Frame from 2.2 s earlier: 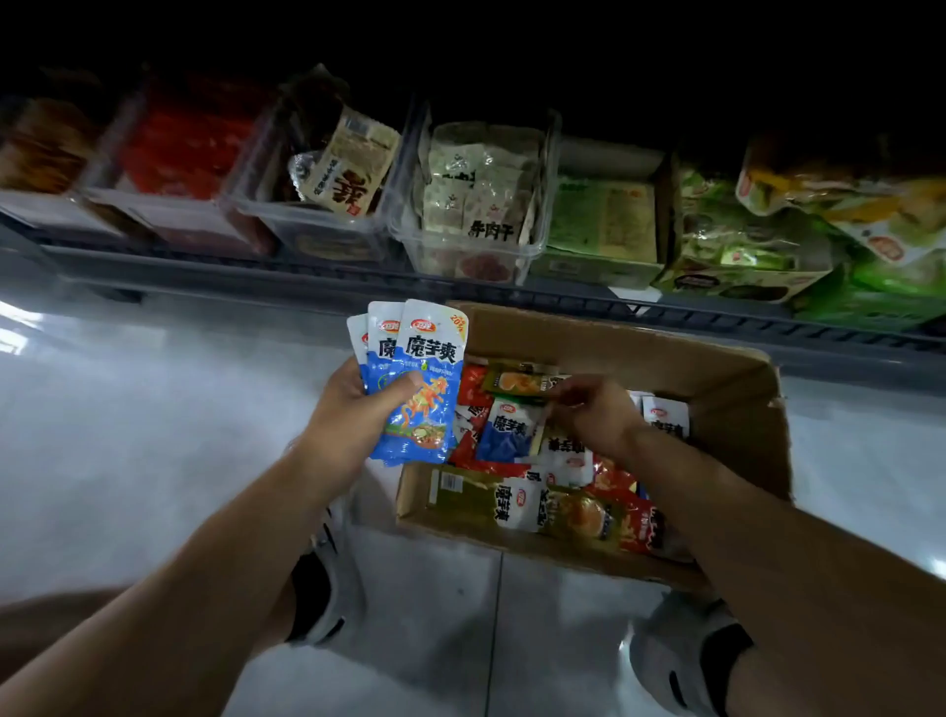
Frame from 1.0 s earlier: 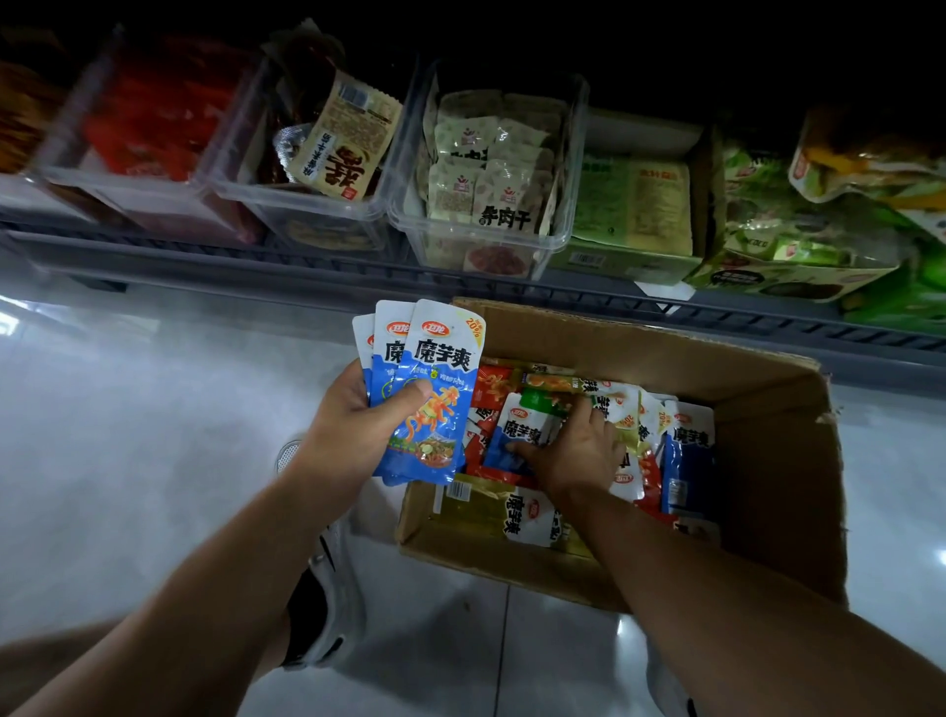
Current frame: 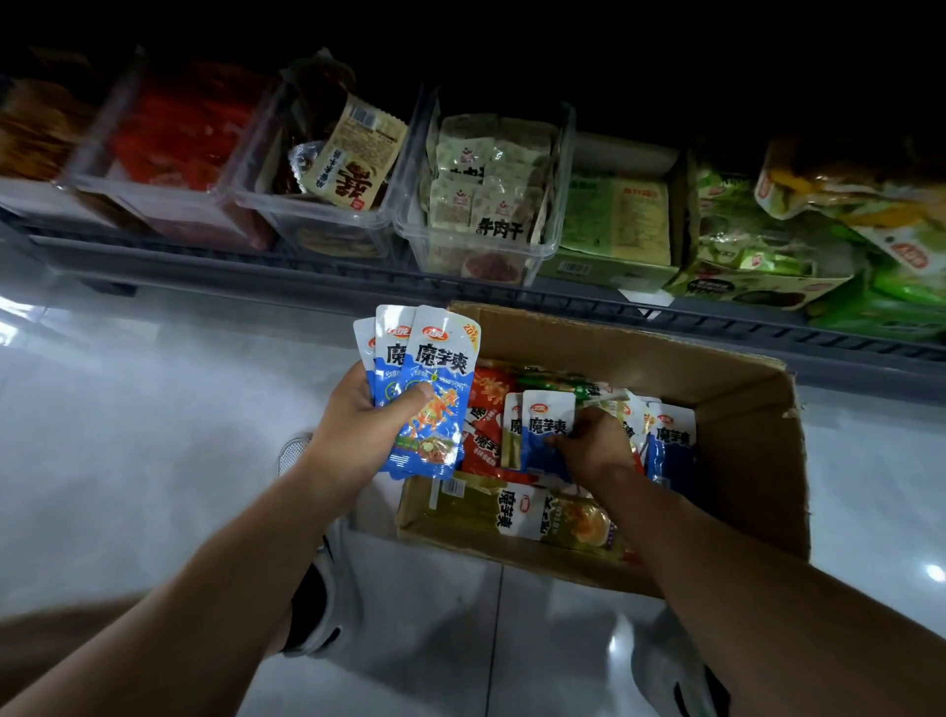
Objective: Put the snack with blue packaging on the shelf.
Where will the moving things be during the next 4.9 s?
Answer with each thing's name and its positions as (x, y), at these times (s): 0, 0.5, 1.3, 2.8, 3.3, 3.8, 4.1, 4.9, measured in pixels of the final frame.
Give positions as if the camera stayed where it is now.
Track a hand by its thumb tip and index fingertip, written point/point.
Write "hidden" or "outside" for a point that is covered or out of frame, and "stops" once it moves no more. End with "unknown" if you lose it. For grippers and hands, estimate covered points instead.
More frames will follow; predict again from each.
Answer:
bunch of blue snack packets: (421, 392) (448, 412) (542, 471) (463, 379) (525, 426) (535, 443) (530, 431) (652, 425)
blue snack packet: (545, 433) (677, 407) (618, 496) (487, 380) (558, 434) (569, 455) (561, 441) hidden
blue snack packet: (673, 449) (673, 449) hidden (663, 437) (634, 404) (671, 439) (709, 448) (675, 412)
left hand: (426, 388)/(420, 365) (457, 404)/(447, 382) (577, 478)/(576, 427) (465, 389)/(457, 356) (550, 427)/(526, 378) (539, 444)/(527, 395) (534, 433)/(518, 386) (663, 356)/(640, 338)
right hand: (545, 435)/(558, 427) (622, 385)/(638, 353) (604, 439)/(630, 467) (679, 438)/(677, 418) (653, 390)/(661, 362) (639, 390)/(678, 353) (662, 371)/(686, 398) (658, 368)/(621, 349)

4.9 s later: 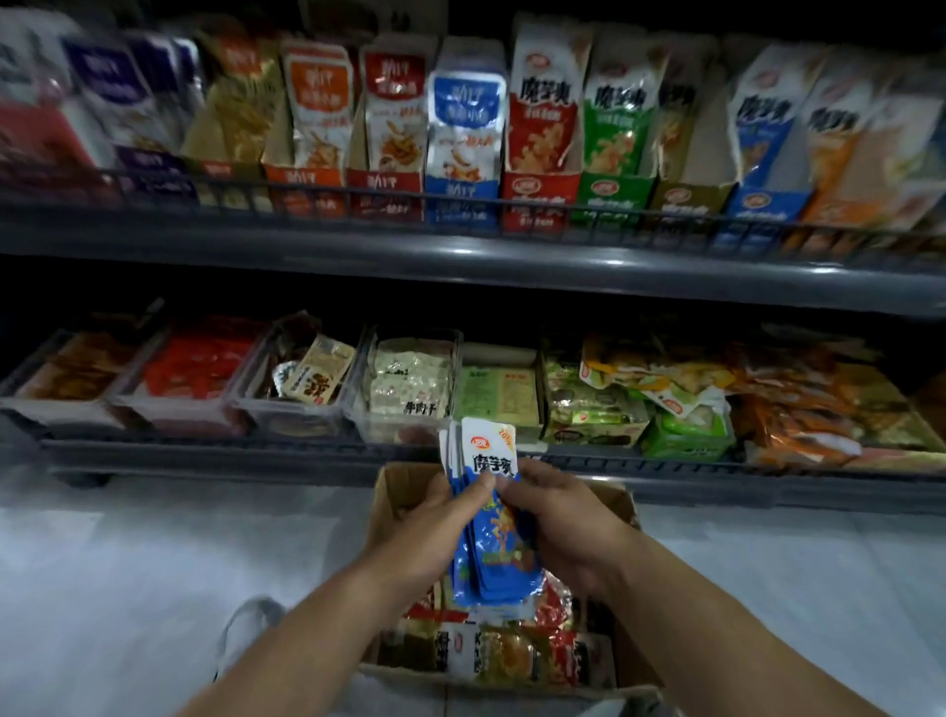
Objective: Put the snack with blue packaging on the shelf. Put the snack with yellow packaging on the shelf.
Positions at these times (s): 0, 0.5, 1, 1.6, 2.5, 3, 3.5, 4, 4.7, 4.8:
bunch of blue snack packets: (488, 514) (674, 328) (875, 46) (809, 137) (792, 120) (807, 113) hidden hidden hidden hidden
yellow snack packet bunch: (508, 584) (508, 584) (508, 584) (508, 584) (508, 584) (508, 584) (508, 584) (502, 585) (498, 545) (495, 539)
left hand: (490, 474)/(490, 468) (650, 356)/(660, 300) (792, 132)/outside (771, 175)/(747, 113) (764, 172)/(730, 155) (533, 317)/(528, 319) (404, 512)/(391, 484) (407, 519)/(381, 482) (458, 563)/(450, 492) (481, 584)/(478, 507)
right hand: (495, 484)/(478, 475) (669, 327)/(661, 291) (873, 48)/outside (796, 144)/(878, 17) (798, 127)/(862, 16) (651, 350)/(653, 342) (541, 560)/(542, 552) (502, 595)/(529, 571) (532, 541)/(524, 530) (527, 532)/(514, 521)

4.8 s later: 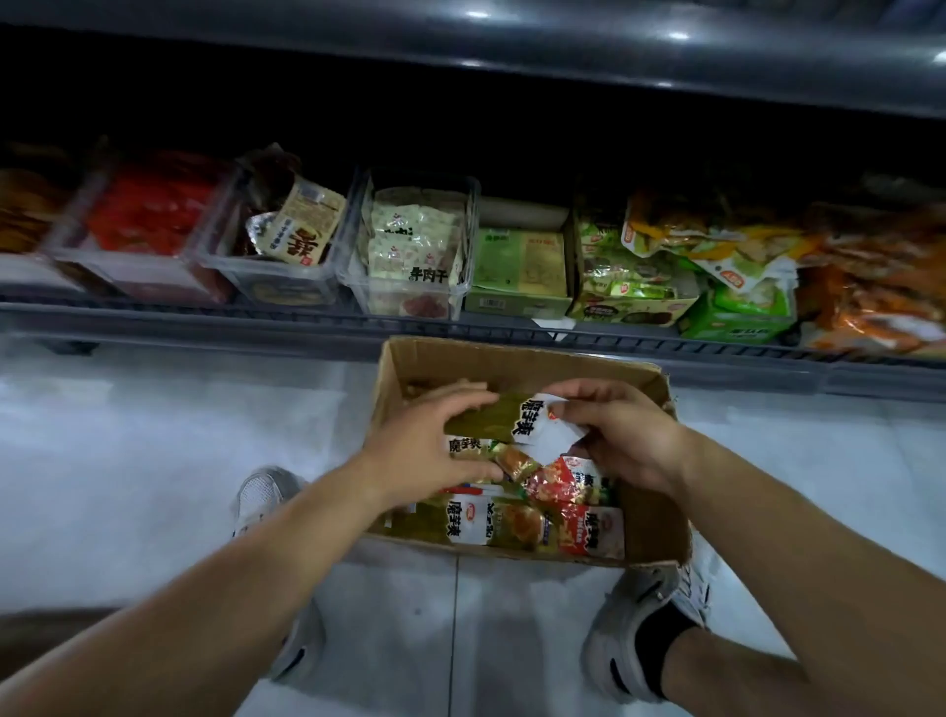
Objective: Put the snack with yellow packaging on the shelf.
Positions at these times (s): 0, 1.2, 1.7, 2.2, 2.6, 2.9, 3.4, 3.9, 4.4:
yellow snack packet bunch: (517, 423) (365, 377) (362, 381) (361, 384) (398, 407) (419, 414) (422, 410) (382, 392) (393, 390)
yellow snack packet: hidden (385, 374) (377, 387) (384, 383) (422, 400) (435, 408) (435, 411) hidden hidden
yellow snack packet: (469, 449) (469, 449) (460, 449) (526, 425) (554, 407) (520, 398) (482, 387) (386, 387) (398, 387)
yellow snack packet: hidden hidden hidden (493, 456) (493, 456) (493, 456) (493, 452) (494, 448) (504, 417)
left hand: (502, 469)/(498, 388) (388, 392)/(383, 373) (375, 396)/(377, 379) (379, 396)/(374, 377) (415, 417)/(411, 401) (431, 423)/(425, 403) (430, 418)/(430, 398) (383, 409)/(388, 390) (393, 405)/(394, 386)
right hand: (554, 416)/(538, 404) (538, 409)/(534, 406) (474, 450)/(480, 438) (552, 419)/(546, 424) (516, 411)/(537, 398) (515, 392)/(507, 407) (502, 372)/(493, 386) (524, 434)/(519, 431) (525, 425)/(516, 423)

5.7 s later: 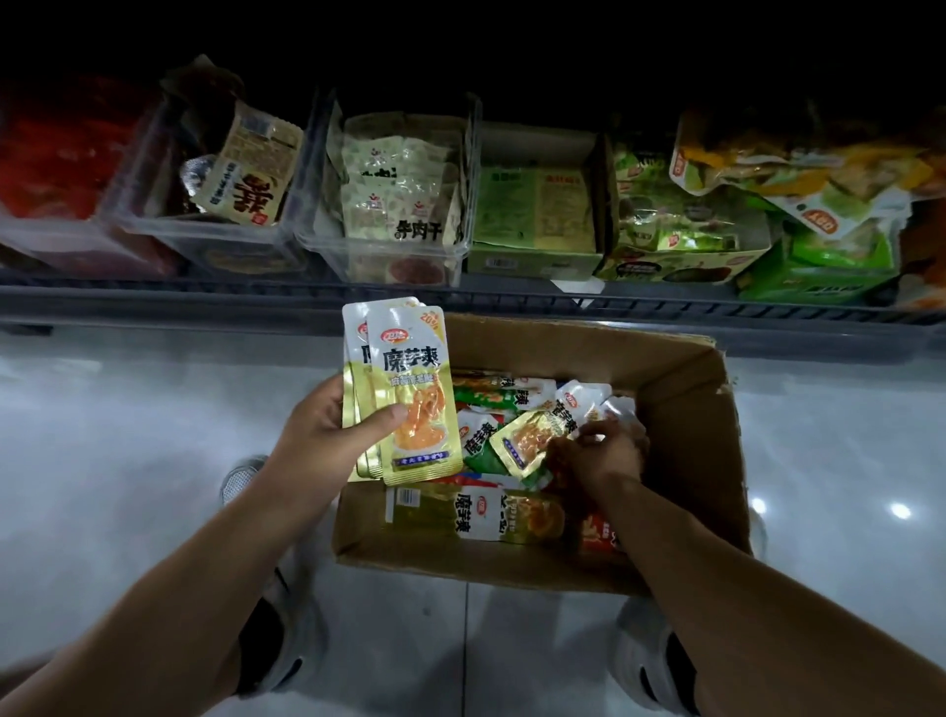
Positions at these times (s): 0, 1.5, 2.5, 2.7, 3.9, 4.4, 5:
yellow snack packet bunch: (401, 392) (355, 416) (351, 415) (347, 418) (425, 433) (387, 416) (391, 413)
yellow snack packet: (547, 429) (366, 421) (363, 418) (358, 420) hidden hidden hidden
yellow snack packet: (421, 506) (421, 506) (475, 425) (507, 403) (462, 452) (410, 420) (414, 418)
yellow snack packet: (510, 516) (510, 516) (510, 516) (510, 516) (510, 516) (517, 517) (532, 397)
left hand: (398, 414)/(401, 382) (357, 437)/(355, 405) (355, 431)/(351, 403) (353, 435)/(351, 405) (443, 466)/(437, 406) (393, 442)/(390, 400) (397, 436)/(392, 398)
right hand: (552, 443)/(565, 441) (461, 425)/(451, 429) (533, 444)/(521, 440) (548, 391)/(537, 408) (463, 429)/(497, 342) (538, 509)/(533, 489) (566, 406)/(564, 415)

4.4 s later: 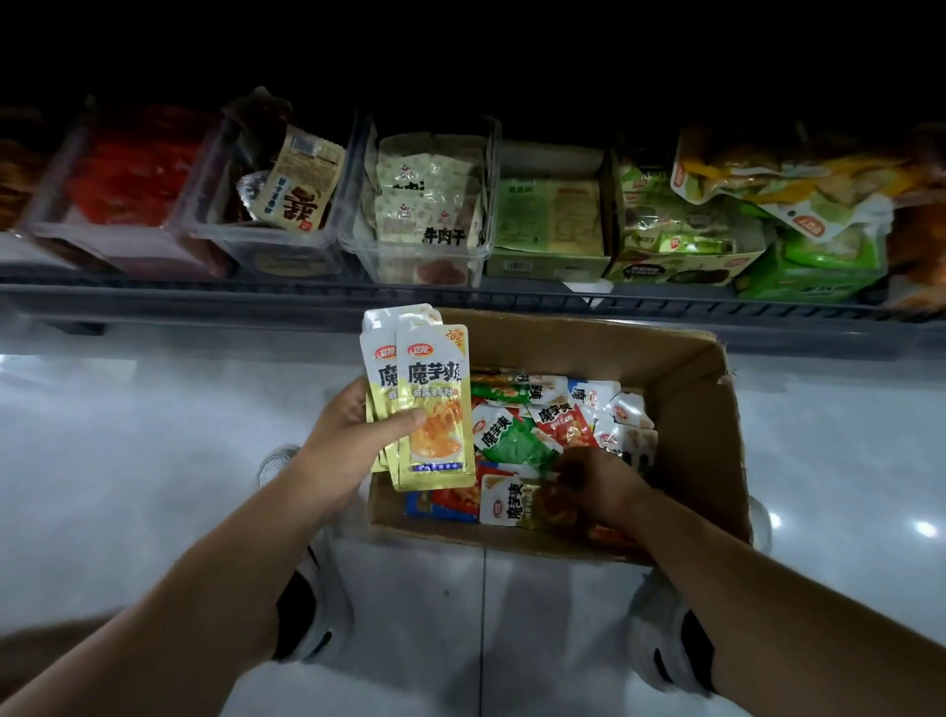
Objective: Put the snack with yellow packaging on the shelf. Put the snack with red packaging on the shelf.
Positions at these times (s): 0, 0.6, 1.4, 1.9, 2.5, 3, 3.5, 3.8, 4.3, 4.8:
yellow snack packet bunch: (417, 399) (420, 397) (700, 324) hidden hidden hidden outside outside outside outside
yellow snack packet: (532, 503) (546, 385) (724, 306) hidden hidden hidden hidden hidden hidden hidden
left hand: (422, 422)/(419, 386) (426, 416)/(421, 384) (744, 256)/(606, 182) unknown
right hand: (552, 493)/(547, 476) (578, 393)/(576, 400) (700, 325)/(666, 280) unknown

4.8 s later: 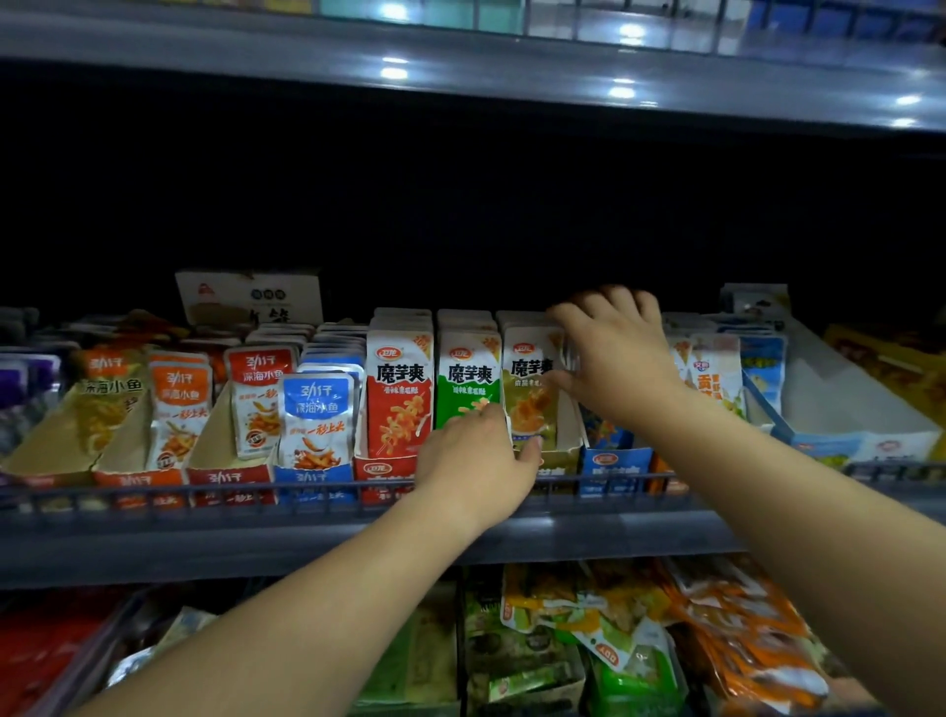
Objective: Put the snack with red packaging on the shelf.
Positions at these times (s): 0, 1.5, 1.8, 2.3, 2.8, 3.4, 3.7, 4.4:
left hand: (539, 430)/(501, 412) outside outside outside outside outside outside outside
right hand: (550, 374)/(558, 311) outside outside outside outside outside outside outside

